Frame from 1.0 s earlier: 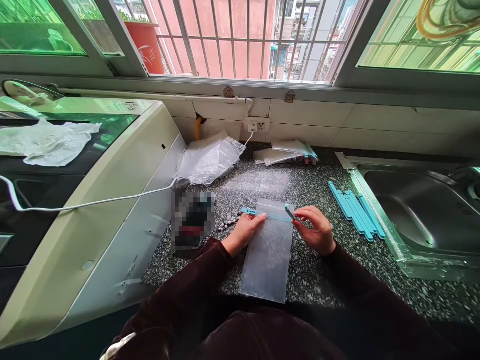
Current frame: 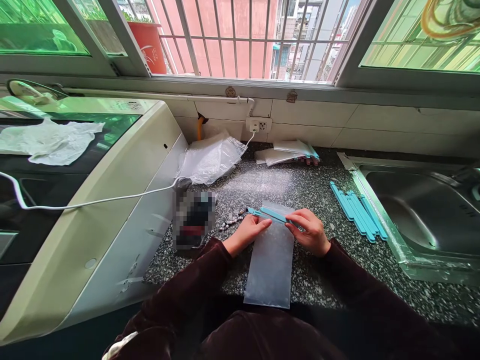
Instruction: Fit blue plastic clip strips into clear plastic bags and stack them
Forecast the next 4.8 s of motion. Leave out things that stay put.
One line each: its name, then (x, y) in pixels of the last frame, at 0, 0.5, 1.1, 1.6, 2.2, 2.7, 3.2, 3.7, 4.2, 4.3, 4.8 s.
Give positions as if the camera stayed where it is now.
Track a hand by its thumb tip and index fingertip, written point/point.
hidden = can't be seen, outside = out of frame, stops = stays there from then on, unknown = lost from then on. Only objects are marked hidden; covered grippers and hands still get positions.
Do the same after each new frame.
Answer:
clear plastic bag: (271, 254) (273, 254) (273, 255) (272, 255) (270, 255) (271, 255) (271, 255) (280, 231) (278, 230) (278, 229) (277, 251)
blue plastic clip strip: (273, 217) (273, 215) (273, 216) (274, 217) (274, 216) (275, 216) (276, 216) (290, 206) (289, 207) (289, 207) (279, 216)
left hand: (275, 221)/(273, 227) (272, 219)/(269, 222) (267, 211)/(259, 221) (265, 211)/(261, 217) (267, 214)/(262, 217) (266, 213)/(263, 218) (267, 213)/(261, 218) (273, 232)/(266, 235) (269, 228)/(258, 234) (269, 229)/(259, 235) (270, 219)/(262, 219)
right hand: (287, 222)/(283, 219) (287, 222)/(282, 218) (286, 223)/(280, 219) (290, 221)/(287, 215) (287, 225)/(289, 224) (287, 223)/(292, 225) (289, 223)/(291, 224) (304, 215)/(304, 214) (305, 216)/(305, 215) (304, 215)/(304, 215) (294, 222)/(295, 222)

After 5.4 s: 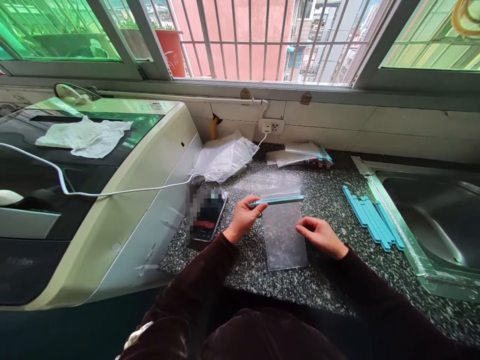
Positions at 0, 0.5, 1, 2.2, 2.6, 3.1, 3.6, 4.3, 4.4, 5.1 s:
clear plastic bag: (283, 231) (283, 235) (284, 234) (301, 187) (304, 152) stops
blue plastic clip strip: (277, 201) (275, 202) (275, 201) (312, 165) (326, 145) (319, 150) stops
clear plastic bag: hidden hidden hidden hidden hidden hidden (234, 156) (223, 155) (223, 156) (239, 154)
left hand: (269, 204)/(263, 205) (268, 203)/(264, 205) (268, 202)/(262, 207) (295, 188)/(288, 191) (288, 152)/(285, 154) (282, 154)/(280, 152) (226, 154)/(228, 154) (227, 173)/(224, 164) (229, 174)/(224, 160) (226, 165)/(227, 161)
right hand: (295, 226)/(297, 231) (294, 227)/(302, 237) (296, 223)/(297, 224) (327, 178)/(328, 178) (330, 156)/(331, 157) (323, 156)/(324, 158) (252, 159)/(251, 162) (225, 161)/(227, 161) (226, 158)/(228, 158) (256, 153)/(261, 154)

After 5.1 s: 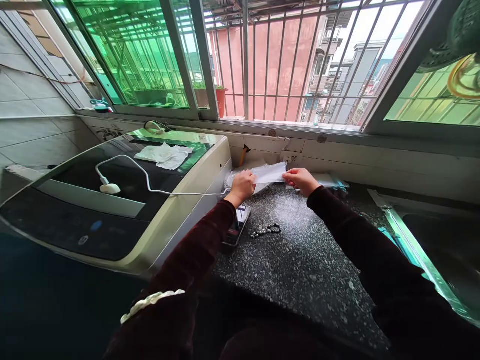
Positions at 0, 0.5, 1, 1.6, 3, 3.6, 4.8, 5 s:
clear plastic bag: (266, 176) (310, 208) (320, 263) (317, 266) (317, 266) (320, 292) (317, 262) (317, 261)
left hand: (254, 184)/(255, 181) (280, 200)/(282, 200) (293, 277)/(294, 276) (290, 281)/(290, 285) (289, 276)/(297, 277) (287, 271)/(294, 274) (289, 262)/(284, 261) (305, 277)/(308, 273)
right hand: (280, 176)/(285, 177) (343, 212)/(346, 218) (360, 293)/(366, 305) (344, 249)/(344, 254) (348, 275)/(338, 269) (347, 280)/(339, 279) (351, 288)/(359, 298) (353, 291)/(355, 289)

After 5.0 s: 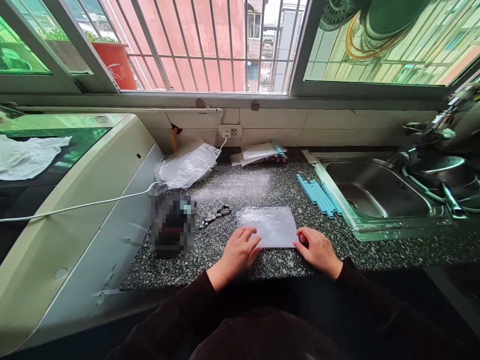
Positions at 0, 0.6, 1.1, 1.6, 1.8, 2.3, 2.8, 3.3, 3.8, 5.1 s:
clear plastic bag: (266, 227) (271, 226) (257, 223) (252, 229) (251, 229) (247, 233) (243, 242) (244, 241) (244, 239) (246, 236)
left hand: (258, 245)/(260, 240) (261, 243)/(260, 245) (253, 241)/(254, 243) (246, 211)/(241, 197) (247, 204)/(254, 204) (245, 203)/(248, 206) (246, 206)/(246, 204) (245, 205)/(244, 207) (245, 206)/(244, 210) (243, 201)/(244, 206)
right hand: (296, 240)/(297, 237) (301, 243)/(300, 246) (292, 224)/(287, 225) (280, 206)/(274, 209) (276, 203)/(271, 207) (262, 201)/(261, 199) (261, 209)/(262, 211) (260, 209)/(263, 212) (263, 209)/(269, 213) (260, 207)/(263, 212)

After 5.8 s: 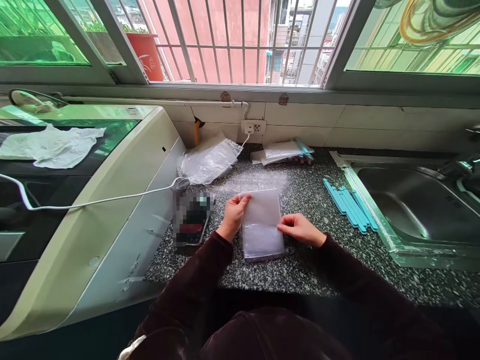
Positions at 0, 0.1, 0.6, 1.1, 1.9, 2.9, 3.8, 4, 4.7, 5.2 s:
clear plastic bag: (262, 225) (261, 224) (263, 217) (266, 222) (267, 223) (265, 233) (261, 234) (261, 234) (262, 236) (265, 239)
blue plastic clip strip: hidden hidden hidden (331, 191) (329, 194) (286, 190) (271, 205) (271, 206) (269, 209) (270, 211)
left hand: (252, 195)/(250, 197) (251, 195)/(250, 197) (262, 204)/(260, 205) (264, 207)/(263, 208) (264, 208)/(264, 208) (266, 211)/(264, 211) (262, 209)/(259, 211) (263, 209)/(261, 210) (264, 205)/(260, 213) (266, 209)/(266, 214)
right hand: (275, 228)/(283, 233) (275, 230)/(282, 235) (277, 229)/(286, 234) (327, 201)/(327, 204) (332, 203)/(337, 206) (296, 201)/(299, 203) (286, 212)/(286, 211) (286, 212)/(286, 211) (281, 217)/(283, 213) (279, 217)/(278, 215)

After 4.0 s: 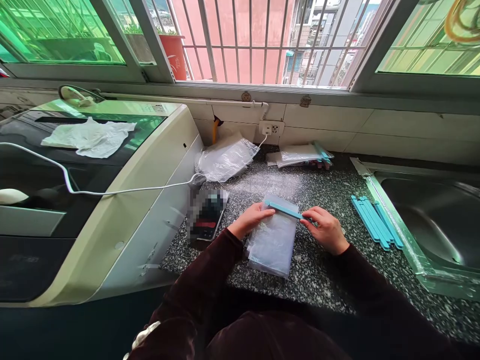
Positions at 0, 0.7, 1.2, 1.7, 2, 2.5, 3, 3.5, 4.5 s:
clear plastic bag: (274, 237) (275, 239) (277, 243) (276, 242) (278, 242) (279, 244) (280, 244) (281, 246) (283, 248)
left hand: (278, 212)/(275, 213) (279, 208)/(274, 215) (282, 213)/(279, 218) (280, 216)/(281, 213) (273, 202)/(278, 213) stops

